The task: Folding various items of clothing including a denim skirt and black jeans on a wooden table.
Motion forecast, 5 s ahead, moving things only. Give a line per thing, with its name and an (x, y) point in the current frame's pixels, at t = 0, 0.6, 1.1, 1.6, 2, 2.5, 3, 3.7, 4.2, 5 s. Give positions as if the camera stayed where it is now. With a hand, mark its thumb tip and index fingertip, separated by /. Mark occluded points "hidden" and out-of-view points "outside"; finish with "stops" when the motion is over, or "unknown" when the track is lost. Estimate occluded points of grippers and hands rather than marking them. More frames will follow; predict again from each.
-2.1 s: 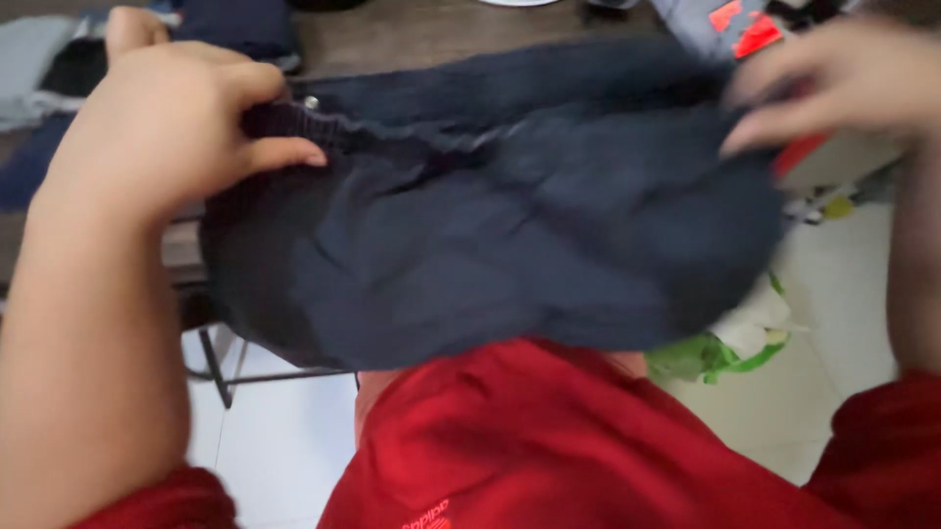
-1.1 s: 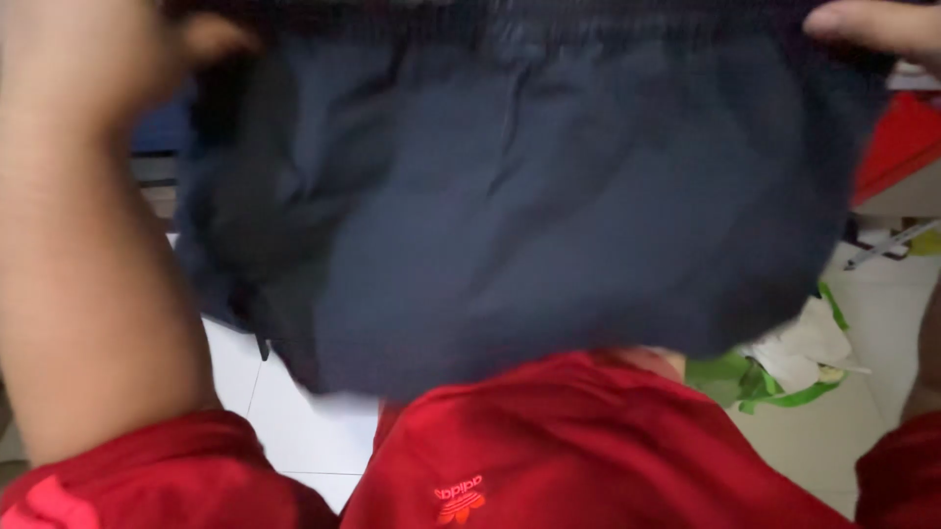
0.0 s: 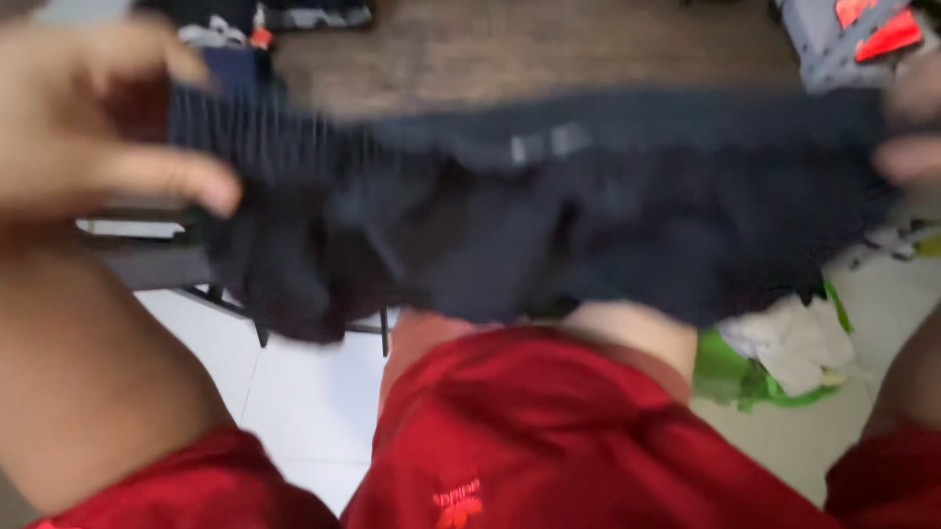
dark blue denim skirt: (522, 206) (555, 244) (586, 212) (590, 186) (632, 170) (625, 195) (657, 203) (655, 205) (589, 173) (519, 138)
left hand: (229, 143)/(210, 94) (620, 35)/(612, 23) unknown
right hand: (837, 68)/(832, 53) (623, 50)/(637, 27) (675, 33)/(669, 7) outside outside (714, 44)/(758, 8) (725, 49)/(762, 5) (733, 65)/(793, 21) unknown

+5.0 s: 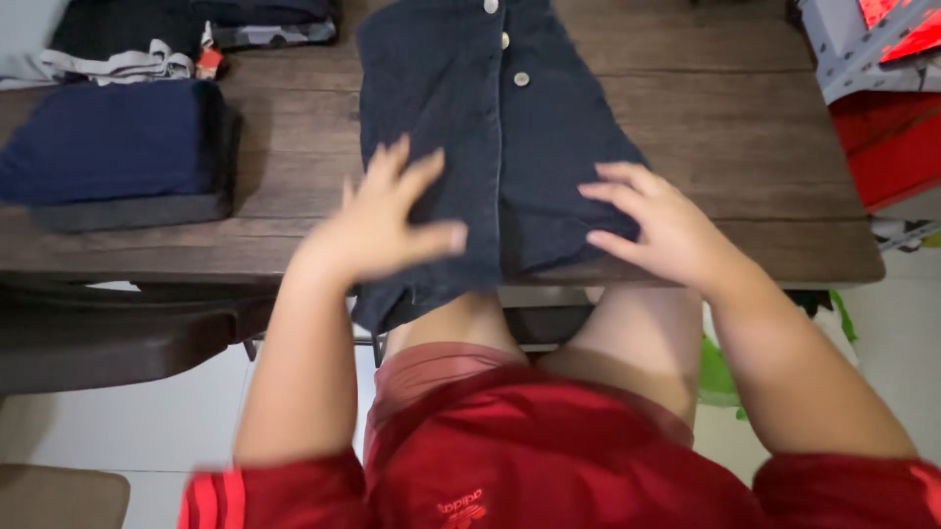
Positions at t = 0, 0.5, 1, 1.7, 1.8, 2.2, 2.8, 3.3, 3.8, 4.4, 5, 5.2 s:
dark blue denim skirt: (493, 154) (467, 150) (456, 176) (455, 174) (460, 174) (461, 174) (472, 175) (471, 173) (473, 174) (506, 165) (533, 214) (530, 228)
left hand: (458, 244)/(437, 155) (375, 261)/(349, 227) (359, 318)/(340, 307) (325, 311)/(306, 324) (332, 314)/(307, 307) (329, 316)/(329, 286) (381, 329)/(371, 285) (382, 319)/(377, 286) (367, 336)/(365, 288) (464, 283)/(481, 261) (517, 272)/(585, 234) (469, 241)/(503, 173)
right hand: (588, 242)/(578, 194) (561, 245)/(560, 211) (549, 302)/(528, 267) (571, 279)/(556, 264) (563, 285)/(545, 271) (453, 231)/(434, 156) (455, 334)/(400, 307) (440, 341)/(412, 329) (435, 340)/(399, 305) (452, 252)/(434, 193) (567, 202)/(549, 169) (546, 279)/(514, 225)

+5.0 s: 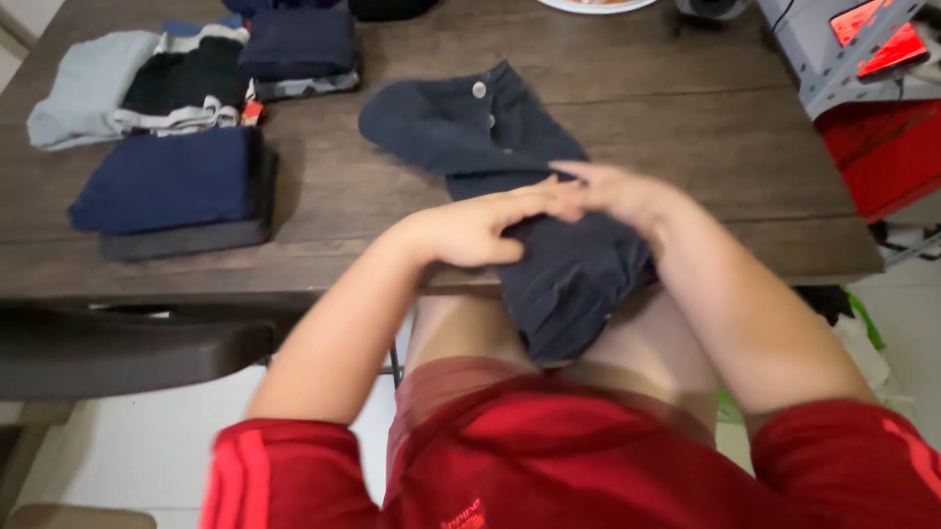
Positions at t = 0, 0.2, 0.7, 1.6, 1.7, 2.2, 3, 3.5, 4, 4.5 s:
dark blue denim skirt: (529, 206) (526, 217) (590, 231) (596, 184) (579, 188) (574, 184) (556, 163) (560, 153) (565, 186) (562, 118)
left hand: (514, 254)/(575, 216) (469, 229)/(498, 166) (407, 276)/(456, 222) (446, 217)/(462, 201) (444, 197)/(460, 193) (473, 204)/(438, 192) (542, 162)/(540, 116) (507, 129)/(470, 92) (476, 177)/(461, 146) (417, 123)/(423, 86)
right hand: (561, 195)/(545, 168) (544, 264)/(512, 217) (682, 294)/(615, 247) (713, 109)/(708, 93) (678, 115)/(673, 108) (655, 131)/(650, 126) (568, 126)/(578, 101) (644, 124)/(670, 80) (659, 169)/(655, 147) (670, 161)/(658, 137)

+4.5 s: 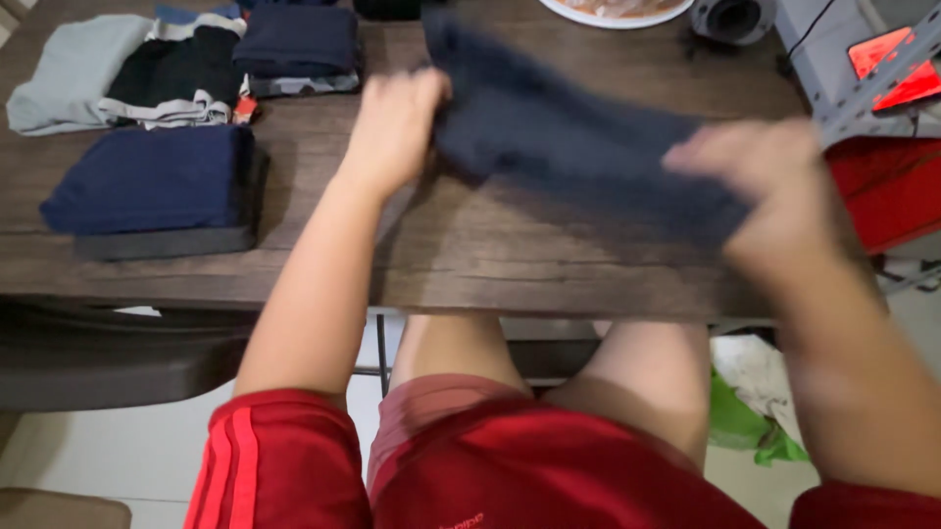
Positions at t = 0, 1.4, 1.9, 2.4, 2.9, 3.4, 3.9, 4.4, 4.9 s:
dark blue denim skirt: (581, 147) (511, 140) (437, 125) (443, 116) (487, 105) (468, 118) (440, 129) (450, 174) (444, 184)
left hand: (433, 142)/(442, 107) (523, 183)/(538, 161) (428, 112)/(486, 115) (430, 116)/(430, 115) (451, 121)/(452, 107) (419, 111)/(411, 88) (444, 188)/(454, 157) (442, 213)/(464, 180) (509, 194)/(482, 110)
right hand: (687, 197)/(677, 172) (534, 228)/(554, 148) (412, 142)/(411, 82) (417, 134)/(425, 78) (523, 17)/(532, 20) (500, 58)/(510, 55) (539, 72)/(504, 75) (512, 140)/(492, 150) (537, 122)/(520, 132)

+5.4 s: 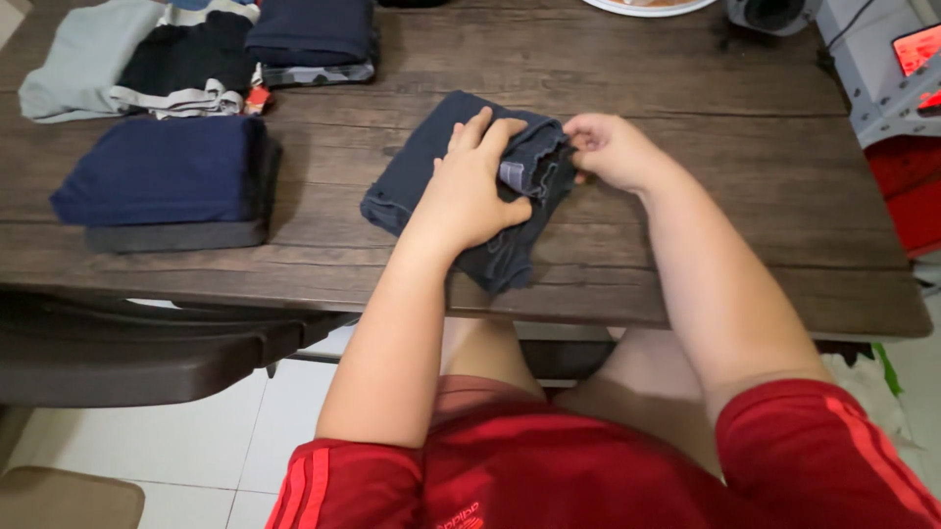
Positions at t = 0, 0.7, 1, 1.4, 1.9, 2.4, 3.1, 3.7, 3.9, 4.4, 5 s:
dark blue denim skirt: (470, 188) (470, 188) (466, 194) (467, 188) (506, 209) (348, 123) outside outside outside stops
left hand: (525, 212)/(523, 125) (510, 170)/(507, 103) (509, 169)/(502, 101) (565, 178)/(531, 109) (474, 123)/(445, 87) (397, 72)/(369, 20) outside (143, 210)/(39, 174) (137, 159)/(69, 119) (629, 213)/(658, 188) (773, 466)/(800, 457)
right hand: (570, 161)/(562, 146) (562, 174)/(541, 159) (556, 184)/(537, 184) (579, 193)/(586, 174) (547, 212)/(557, 162) (472, 105)/(525, 31) (66, 153)/(63, 125) (164, 233)/(143, 212) (210, 239)/(177, 216) (671, 261)/(663, 257) (756, 377)/(757, 370)

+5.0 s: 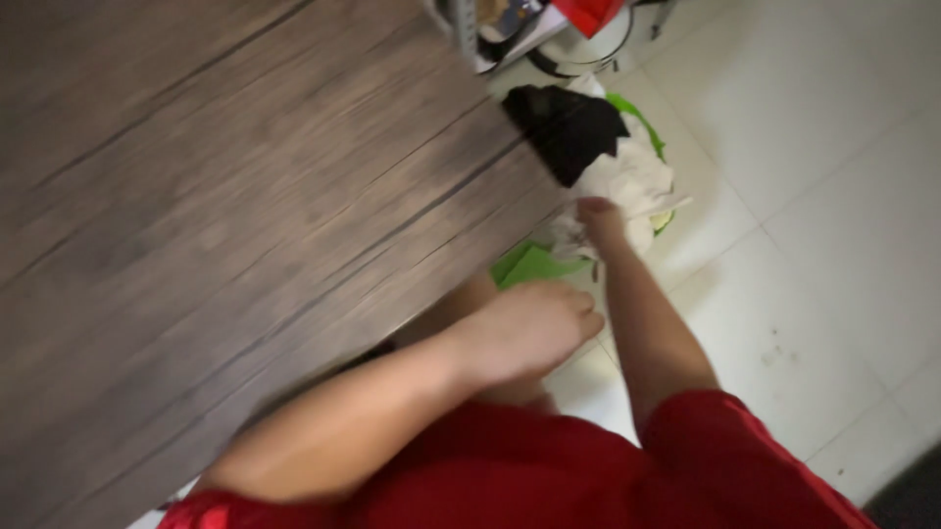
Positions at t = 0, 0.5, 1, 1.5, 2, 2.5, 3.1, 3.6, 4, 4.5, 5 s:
black jeans: (566, 128) (571, 142) (761, 201) outside outside outside outside outside outside outside outside
left hand: (568, 362)/(586, 332) (574, 325)/(597, 304) (574, 331)/(599, 288) (391, 304)/(388, 205) outside outside/(147, 526) outside unknown
right hand: (580, 205)/(578, 198) (587, 170)/(582, 160) (925, 115)/(907, 76) outside (401, 184)/(374, 155) (240, 308)/(199, 272) outside/(113, 495) outside outside outside outside

